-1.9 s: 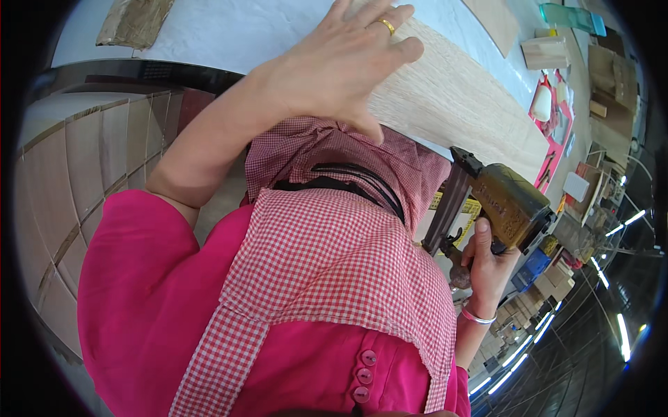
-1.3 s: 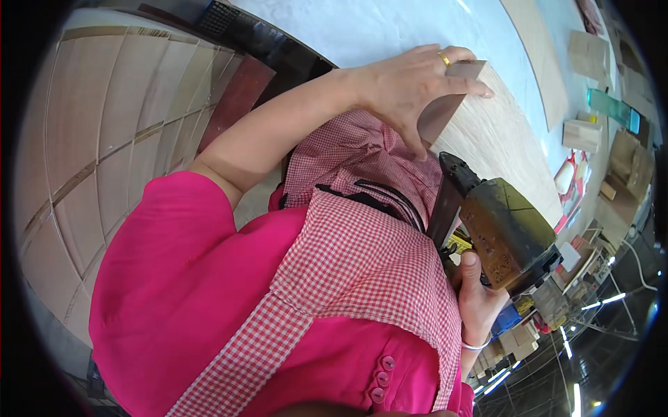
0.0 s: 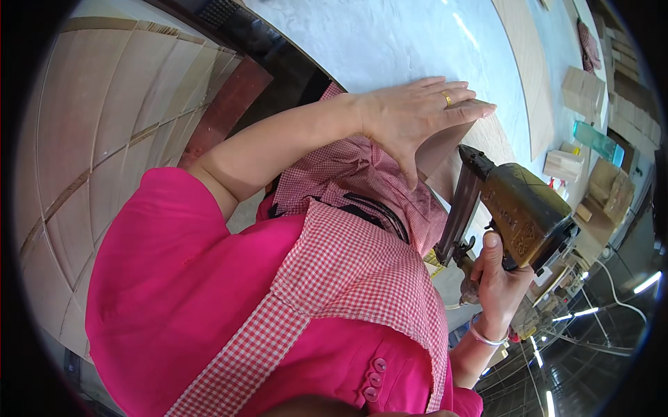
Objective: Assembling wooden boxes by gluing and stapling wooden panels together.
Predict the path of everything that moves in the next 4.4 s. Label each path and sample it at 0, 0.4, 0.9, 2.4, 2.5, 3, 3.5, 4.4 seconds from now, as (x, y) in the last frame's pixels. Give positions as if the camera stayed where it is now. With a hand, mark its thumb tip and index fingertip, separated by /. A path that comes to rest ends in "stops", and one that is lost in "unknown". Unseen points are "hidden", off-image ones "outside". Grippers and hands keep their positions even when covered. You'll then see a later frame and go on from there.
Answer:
pneumatic staple gun: (517, 212) (517, 209) (523, 208) (502, 250) (504, 246) (504, 242) hidden hidden
long open wooden box: (475, 156) (476, 155) (470, 154) (435, 84) (429, 81) (403, 38) hidden hidden
left hand: (413, 179)/(493, 109) (413, 178)/(495, 111) (414, 177)/(495, 107) (412, 48)/(387, 24) (403, 49)/(376, 25) (350, 17)/outside unknown
right hand: (492, 233)/(502, 221) (491, 231)/(502, 220) (496, 219)/(498, 216) (494, 252)/(497, 256) (495, 250)/(498, 253) (507, 260)/(508, 261) (540, 178)/(542, 175) (509, 75)/(525, 66)

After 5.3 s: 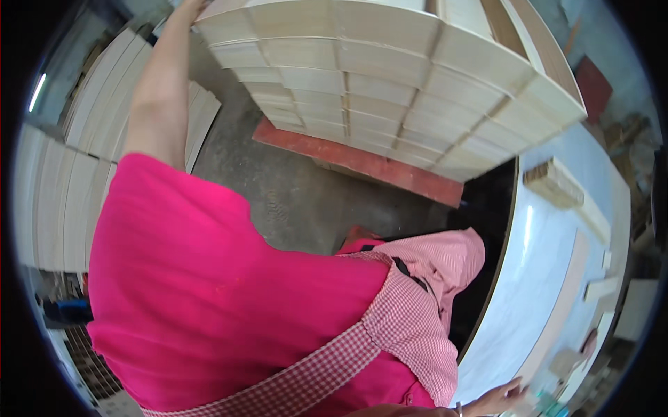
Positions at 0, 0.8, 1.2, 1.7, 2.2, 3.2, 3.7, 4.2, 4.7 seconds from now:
long open wooden box: (224, 16) outside outside outside outside hidden hidden hidden hidden
long pale wooden plank: (584, 198) (584, 198) (584, 198) (584, 198) (584, 198) (584, 198) (584, 198) (589, 214) (604, 252)
left hand: outside (435, 202)/(440, 190) (449, 199)/(458, 187) (464, 188)/(473, 173) (491, 167)/(502, 153) (517, 297)/(514, 292) (530, 310)/(542, 309) (575, 216)/(580, 196) (594, 240)/(609, 225)
right hand: (517, 379)/(525, 387) (443, 410)/(447, 416) (456, 389)/(462, 394) (454, 389)/(457, 397) (449, 382)/(457, 387) (533, 348)/(543, 362) (513, 402)/outside outside (492, 413)/outside

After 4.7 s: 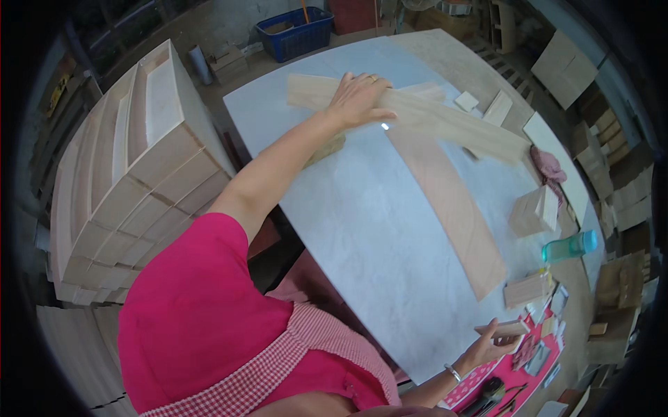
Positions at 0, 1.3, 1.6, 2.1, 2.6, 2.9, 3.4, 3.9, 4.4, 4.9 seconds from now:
long pale wooden plank: (412, 112) (353, 230) (348, 222) (348, 222) (348, 222) (348, 222) (350, 222) (363, 238) stops
small wooden end panel: (506, 333) (444, 336) (441, 327) (423, 314) (435, 313) (441, 333) (427, 324) (422, 315) stops
left hand: (386, 122)/(387, 90) (368, 238)/(381, 228) (410, 338)/(430, 320) (423, 296)/(429, 298) (428, 306)/(431, 298) (412, 310)/(433, 287) (412, 326)/(446, 300) (404, 327)/(442, 297) stops
right hand: (496, 321)/(519, 332) (446, 335)/(461, 322) (430, 325)/(457, 322) (414, 319)/(442, 311) (417, 320)/(453, 317) (418, 335)/(455, 325) (407, 329)/(444, 310) (398, 318)/(434, 298) (399, 318)/(434, 298) (404, 328)/(432, 299)

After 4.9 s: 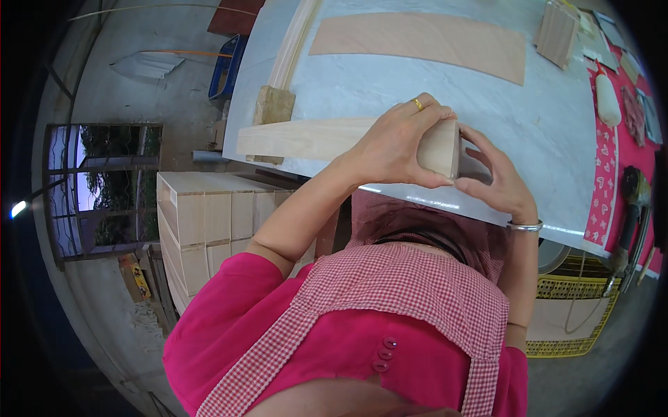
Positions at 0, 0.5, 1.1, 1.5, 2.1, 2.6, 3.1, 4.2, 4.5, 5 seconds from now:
pneumatic staple gun: (635, 203) (635, 203) (635, 203) (635, 203) (641, 198) (463, 188) (472, 183) (463, 113) (504, 112) (628, 182)
long pale wooden plank: (344, 139) (337, 139) (330, 138) (323, 140) (323, 136) (329, 134) (334, 135) (336, 134) (330, 132) (335, 92)
small wooden end panel: (457, 151) hidden hidden hidden hidden hidden hidden hidden hidden (457, 24)
left hand: (442, 181)/(451, 117) (449, 186)/(458, 124) (451, 182)/(456, 119) (457, 182)/(462, 120) (463, 176)/(467, 115) (468, 178)/(465, 125) (473, 176)/(465, 129) (472, 184)/(458, 131) (473, 180)/(462, 116) (335, 79)/(324, 78)
right hand: (456, 182)/(462, 129) (451, 180)/(453, 132) (463, 208)/(462, 162) (625, 214)/(643, 211) (639, 210)/(642, 215) (570, 209)/(589, 155) (571, 208)/(586, 151) (554, 142)/(558, 102) (565, 144)/(574, 100) (626, 210)/(639, 185)

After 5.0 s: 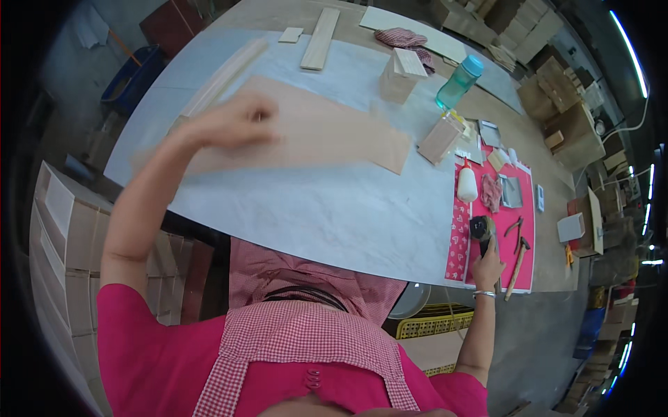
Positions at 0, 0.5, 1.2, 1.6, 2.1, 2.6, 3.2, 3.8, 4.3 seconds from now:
long pale wooden plank: (271, 149) (287, 171) (283, 210) (283, 210) (283, 210) (294, 214) (307, 204) stops
small wooden end panel: hidden hidden (460, 136) (398, 232) (415, 236) (436, 257) (414, 247) (397, 235) (404, 235)
left hand: (275, 139)/(262, 133) (244, 152)/(251, 144) (282, 240)/(289, 241) (370, 222)/(373, 208) (395, 248)/(402, 232) (391, 267)/(401, 227) (396, 259)/(414, 216) stops
right hand: (481, 255)/(492, 236) (437, 155)/(463, 151) (443, 142)/(469, 143) (398, 225)/(402, 212) (395, 241)/(411, 223) (428, 253)/(437, 241) (405, 245)/(418, 230) (385, 236)/(407, 217) (385, 236)/(406, 218)

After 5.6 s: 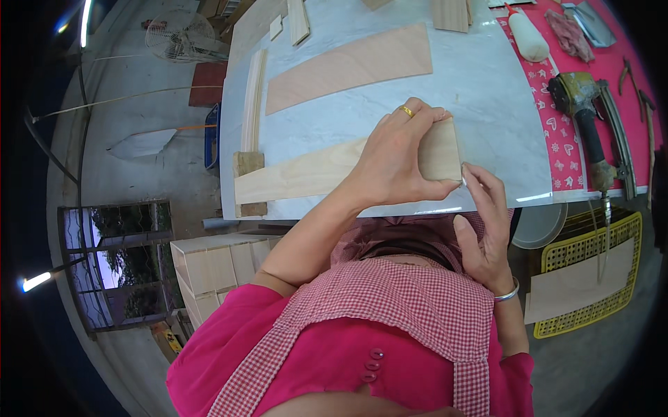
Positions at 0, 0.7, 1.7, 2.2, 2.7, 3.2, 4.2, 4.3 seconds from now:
pneumatic staple gun: (584, 115) (584, 115) (584, 115) (584, 115) (597, 93) (523, 179) (495, 123) (476, 112)
long pale wooden plank: (342, 167) (343, 168) (357, 168) (359, 149) (354, 138) stops
small wooden end panel: (459, 149) hidden hidden hidden (467, 168) (465, 169) (463, 173) (462, 174)
left hand: (446, 181)/(445, 115) (448, 179)/(445, 120) (465, 183)/(462, 124) (473, 166)/(465, 110) (481, 164)/(468, 112) (476, 171)/(464, 121) (476, 175)/(455, 127) (476, 175)/(455, 129)
right hand: (463, 219)/(467, 172) (479, 210)/(470, 173) (584, 52)/(590, 49) (609, 127)/(620, 135) (607, 116)/(616, 109) (587, 186)/(595, 136) (570, 139)/(573, 93) (556, 125)/(555, 80)

